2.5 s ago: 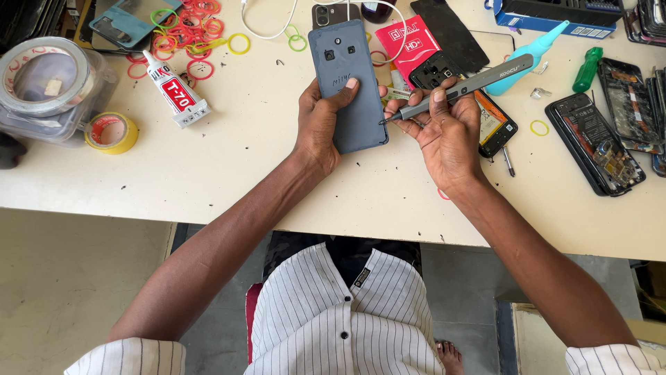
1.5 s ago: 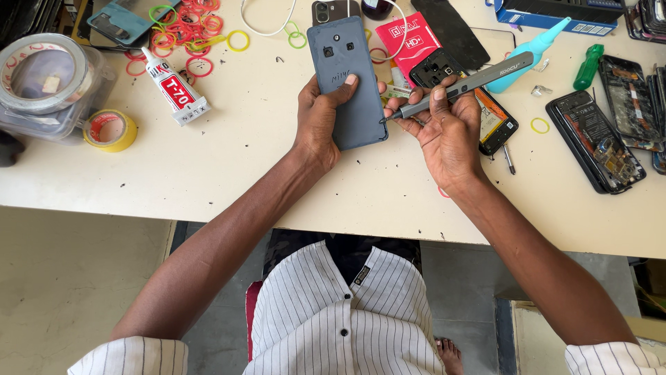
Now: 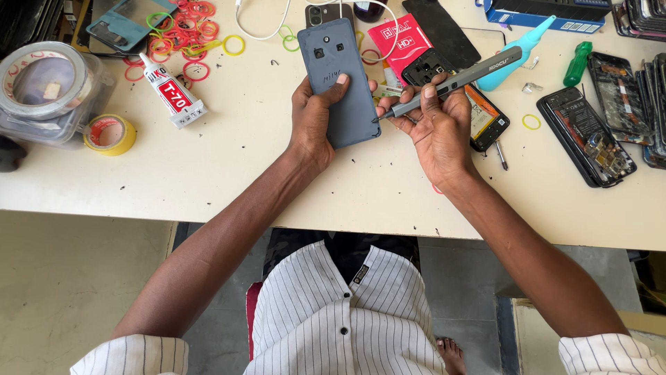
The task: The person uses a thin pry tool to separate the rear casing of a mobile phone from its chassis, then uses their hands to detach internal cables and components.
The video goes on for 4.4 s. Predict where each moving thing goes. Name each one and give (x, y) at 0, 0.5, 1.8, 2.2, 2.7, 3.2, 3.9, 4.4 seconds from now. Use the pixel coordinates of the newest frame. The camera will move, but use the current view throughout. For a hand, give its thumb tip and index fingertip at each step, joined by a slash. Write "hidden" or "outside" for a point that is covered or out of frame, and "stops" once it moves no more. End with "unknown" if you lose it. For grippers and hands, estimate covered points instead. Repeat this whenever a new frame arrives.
left hand: (347, 79)/(347, 69) (346, 77)/(348, 68) (287, 65)/(354, 72) (278, 62)/(336, 74) (299, 58)/(362, 69) (302, 63)/(361, 71) stops

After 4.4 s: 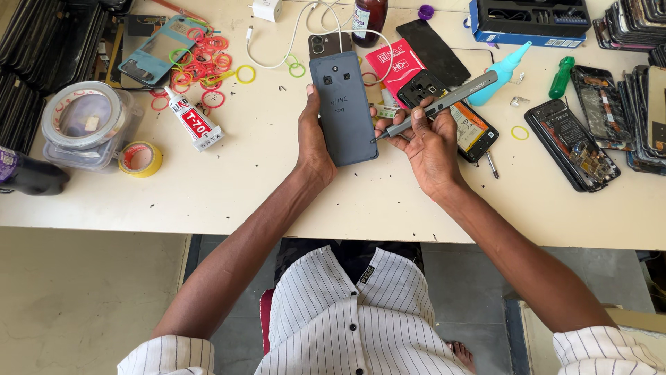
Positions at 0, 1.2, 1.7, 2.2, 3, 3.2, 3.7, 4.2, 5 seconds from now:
blue-gray phone back panel: (343, 108) (332, 102) (322, 99) stops
left hand: (309, 88)/(357, 92) (306, 86)/(353, 90) (332, 88)/(345, 83) (338, 92)/(347, 87) (338, 89)/(349, 87) (339, 91)/(349, 88) (338, 93)/(349, 89) (335, 91)/(345, 92) (334, 90)/(344, 87)
right hand: (415, 108)/(416, 106) (419, 103)/(417, 106) (431, 102)/(424, 104) (423, 101)/(420, 104) (423, 102)/(422, 101) (422, 101)/(421, 101) (420, 103)/(421, 101) stops

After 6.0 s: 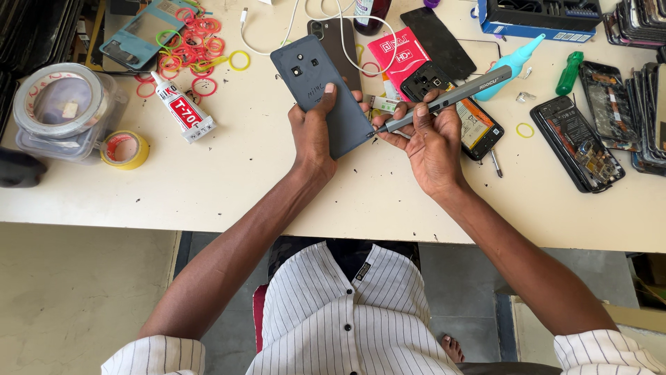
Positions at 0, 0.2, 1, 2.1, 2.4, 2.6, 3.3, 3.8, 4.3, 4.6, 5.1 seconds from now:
blue-gray phone back panel: (322, 96) (322, 96) (322, 96) (323, 96) (323, 96) (322, 96) (359, 109) (367, 122) (353, 136) (351, 151) (361, 158)
gray pen-shaped pry tool: (443, 101) (444, 101) (443, 100) (443, 100) (442, 101) (442, 99) (454, 76) (421, 89) (417, 88) (407, 82) (396, 137)
left hand: (333, 86)/(343, 82) (334, 85)/(343, 83) (333, 86)/(343, 83) (336, 87)/(346, 82) (334, 86)/(344, 82) (334, 86)/(344, 81) (322, 79)/(384, 97) (343, 95)/(387, 103) (312, 84)/(356, 69) (298, 87)/(333, 92) (313, 92)/(344, 95)
right hand: (421, 105)/(423, 100) (421, 104)/(422, 101) (420, 105)/(422, 101) (425, 101)/(421, 103) (424, 101)/(420, 102) (424, 100)/(420, 101) (433, 91)/(429, 68) (405, 108)/(403, 83) (408, 96)/(397, 95) (398, 94)/(405, 101) (392, 148)/(397, 129)

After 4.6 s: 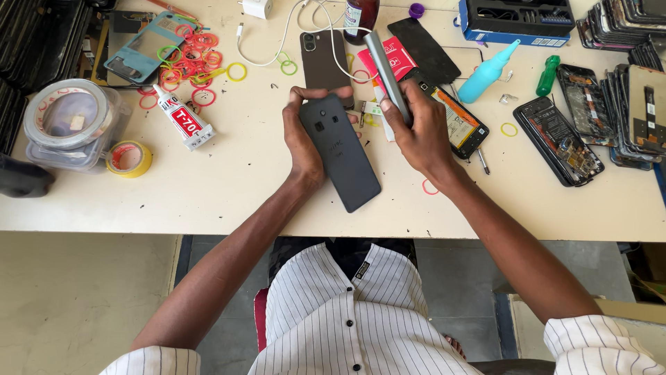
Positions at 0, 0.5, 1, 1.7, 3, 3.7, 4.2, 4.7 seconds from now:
blue-gray phone back panel: (340, 152) (348, 157) (360, 170) (362, 179) stops
gray pen-shaped pry tool: (391, 87) (384, 140) (381, 139) (381, 116) (316, 164) (320, 164) stops
small razor blade in white-green wrapper: (373, 108) (373, 108) (373, 108) hidden (376, 110) (383, 123) hidden hidden
left hand: (289, 95)/(323, 99) (302, 98)/(332, 101) (344, 101)/(352, 108) (319, 94)/(324, 95) (351, 123)/(352, 127) (359, 115)/(360, 124) (369, 138)/(371, 145) (369, 136)/(367, 143)
right hand: (383, 99)/(390, 106) (381, 150)/(384, 132) (373, 142)/(370, 124) (383, 122)/(380, 120) (385, 113)/(382, 106) (378, 113)/(378, 108) (368, 139)/(369, 126) (375, 137)/(374, 129)

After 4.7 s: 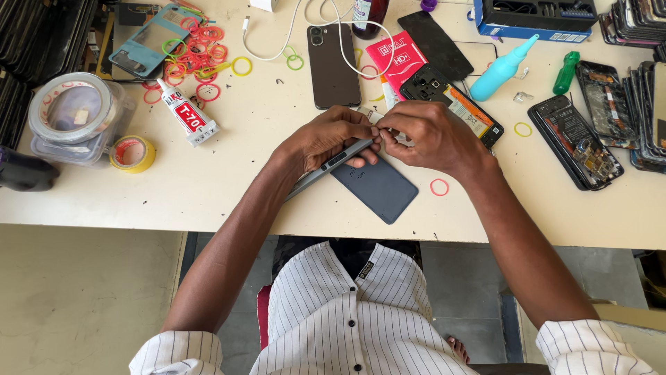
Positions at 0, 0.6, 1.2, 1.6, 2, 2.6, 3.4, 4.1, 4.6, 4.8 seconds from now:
gray pen-shaped pry tool: (329, 166) (327, 165) (324, 165) (320, 164) (324, 164) (322, 164) (314, 175) (315, 172) (314, 175) (314, 177)
small razor blade in white-green wrapper: hidden hidden (395, 126) (384, 120) (386, 121) (388, 138) (397, 139) (383, 137) (397, 135) (390, 142)
left hand: (377, 134)/(376, 140) (376, 128)/(367, 136) (367, 123)/(373, 122) (366, 112)/(367, 115) (352, 109)/(357, 102) (352, 106)/(361, 111) (367, 143)/(362, 135) stops
right hand: (384, 135)/(383, 126) (382, 129)/(380, 125) (403, 106)/(397, 94) (379, 131)/(393, 120) (378, 126)/(377, 117) (383, 148)/(387, 141) (381, 150)/(382, 140) (380, 135)/(383, 130) (381, 148)/(383, 139) (381, 152)/(387, 142)

